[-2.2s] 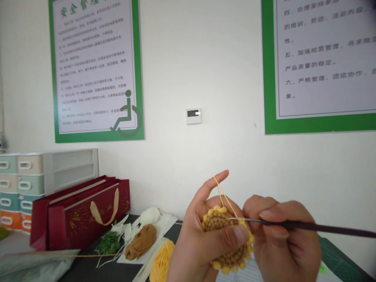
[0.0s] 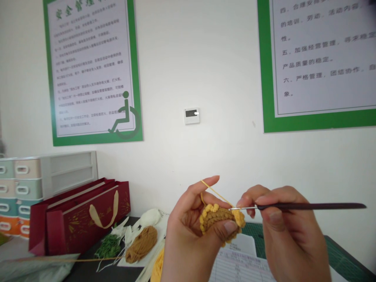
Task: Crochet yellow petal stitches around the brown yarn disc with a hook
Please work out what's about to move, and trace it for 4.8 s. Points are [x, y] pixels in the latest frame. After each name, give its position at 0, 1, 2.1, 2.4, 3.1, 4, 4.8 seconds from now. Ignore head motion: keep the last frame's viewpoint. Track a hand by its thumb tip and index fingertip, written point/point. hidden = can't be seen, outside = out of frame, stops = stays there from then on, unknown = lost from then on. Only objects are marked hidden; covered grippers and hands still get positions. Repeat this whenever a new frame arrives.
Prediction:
crochet hook with dark handle: [297, 207] hidden [254, 198] [272, 207] [284, 230] [268, 205] [276, 200]
brown crochet disc with yellow petals: [221, 223] [230, 230] [230, 227] [228, 237] [230, 240] [221, 251] [233, 229]
left hand: [243, 218]/[217, 179] [239, 215]/[221, 180] [240, 214]/[221, 177] [224, 202]/[215, 173] [242, 224]/[212, 171] [255, 265]/[230, 180] [237, 218]/[215, 174]

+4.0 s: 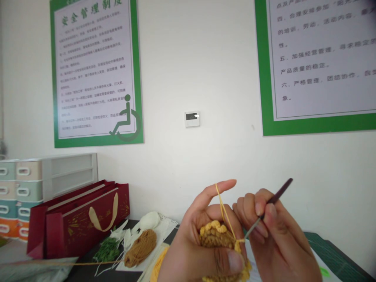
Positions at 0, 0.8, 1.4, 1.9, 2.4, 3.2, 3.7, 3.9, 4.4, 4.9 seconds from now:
crochet hook with dark handle: [267, 208] [275, 203] [304, 223] [284, 247] [305, 240] [269, 217] [268, 208] [262, 206] [270, 216] [259, 191]
brown crochet disc with yellow petals: [222, 252] [233, 231] [229, 227] [232, 233] [231, 229] [223, 233] [232, 255] [231, 254] [225, 232] [229, 222]
left hand: [254, 266]/[230, 183] [237, 220]/[216, 177] [238, 217]/[215, 178] [245, 222]/[216, 179] [241, 216]/[206, 173] [242, 222]/[205, 171] [257, 256]/[217, 173] [257, 260]/[230, 182] [241, 213]/[208, 171] [224, 197]/[218, 182]
right hand: [267, 202]/[258, 220] [263, 202]/[255, 204] [268, 212]/[265, 211] [251, 228]/[255, 232] [269, 220]/[265, 221] [254, 219]/[250, 220] [268, 205]/[261, 221] [267, 199]/[264, 225] [244, 207]/[242, 208] [238, 190]/[237, 195]

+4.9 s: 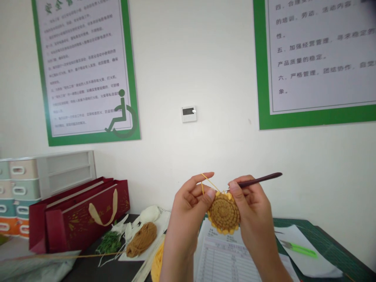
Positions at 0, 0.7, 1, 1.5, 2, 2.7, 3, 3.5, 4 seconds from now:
crochet hook with dark handle: [253, 182] [245, 182] [263, 205] [257, 215] [252, 222] [254, 225] stops
brown crochet disc with yellow petals: [224, 212] [224, 216] [245, 237] [242, 244] [237, 243] [237, 245] [236, 245] [237, 244] [239, 238]
left hand: [219, 188]/[214, 175] [222, 199]/[215, 181] [240, 217]/[238, 202] [234, 227]/[235, 222] [227, 223]/[229, 220] [228, 222]/[230, 216] stops
right hand: [232, 182]/[232, 186] [227, 188]/[229, 191] [246, 208]/[242, 203] unknown

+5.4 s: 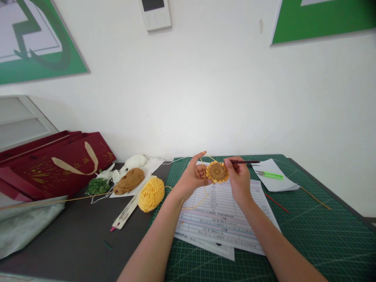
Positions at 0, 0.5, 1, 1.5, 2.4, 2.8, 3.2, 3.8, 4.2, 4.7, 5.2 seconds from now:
crochet hook with dark handle: hidden [242, 164] [242, 163] [236, 163] [231, 169] [231, 169] [233, 170] [237, 172] [237, 172] [231, 174] [237, 173]
brown crochet disc with yellow petals: [217, 172] [217, 171] [216, 171] [211, 172] [206, 169] [207, 169] [207, 170] [210, 173] [210, 173] [207, 179] [207, 173]
left hand: [211, 170]/[213, 160] [215, 171]/[217, 163] [215, 169]/[216, 160] [215, 169]/[216, 162] [207, 165]/[208, 159] [208, 165]/[209, 159] [212, 168]/[209, 158] [217, 173]/[208, 155] [220, 182]/[200, 150] [189, 154]/[195, 151] [201, 154]/[203, 148]

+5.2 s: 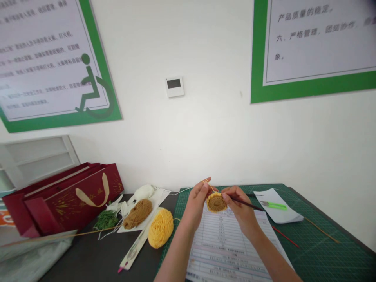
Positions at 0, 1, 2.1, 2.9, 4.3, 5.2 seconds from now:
crochet hook with dark handle: [242, 202] [259, 175] [249, 171] [239, 168] [245, 190] [299, 177]
brown crochet disc with yellow petals: [216, 202] [210, 185] [218, 201] [213, 201] [215, 203] [210, 208]
left hand: [210, 184]/[211, 179] [219, 171]/[183, 136] [219, 186]/[186, 136] [218, 196]/[193, 136] [222, 198]/[215, 148] [217, 211]/[224, 160]
right hand: [224, 193]/[223, 191] [230, 168]/[230, 167] [245, 172]/[235, 177] [242, 159]/[237, 182] [234, 187]/[239, 185] [270, 176]/[263, 177]

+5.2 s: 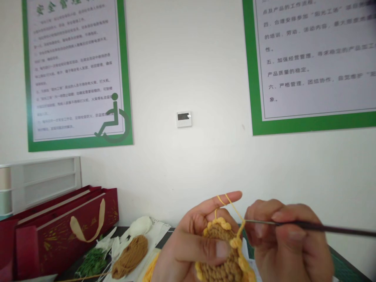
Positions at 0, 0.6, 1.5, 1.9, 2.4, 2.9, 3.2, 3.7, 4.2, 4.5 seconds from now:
crochet hook with dark handle: [311, 226] [288, 251] [317, 226] [249, 205] [263, 209] [255, 196] [254, 200] [250, 228] [262, 208] [281, 236]
brown crochet disc with yellow petals: [223, 255] [232, 261] [217, 258] [221, 253] [223, 246] [237, 242] [232, 242] [232, 260] [225, 274] [233, 267]
left hand: [231, 259]/[234, 197] [245, 269]/[241, 200] [231, 269]/[237, 209] [239, 251]/[225, 217] [237, 236]/[228, 194] [198, 199]/[187, 237] [219, 202]/[204, 170] [242, 221]/[207, 175] [236, 246]/[216, 175] [239, 227]/[203, 172]
right hand: [282, 221]/[275, 222] [276, 237]/[279, 233] [289, 220]/[279, 221] [244, 193]/[246, 224] [250, 204]/[244, 214] [253, 194]/[246, 202] [249, 197]/[242, 204] [242, 224]/[242, 225] [265, 201]/[255, 216] [237, 219]/[238, 223]

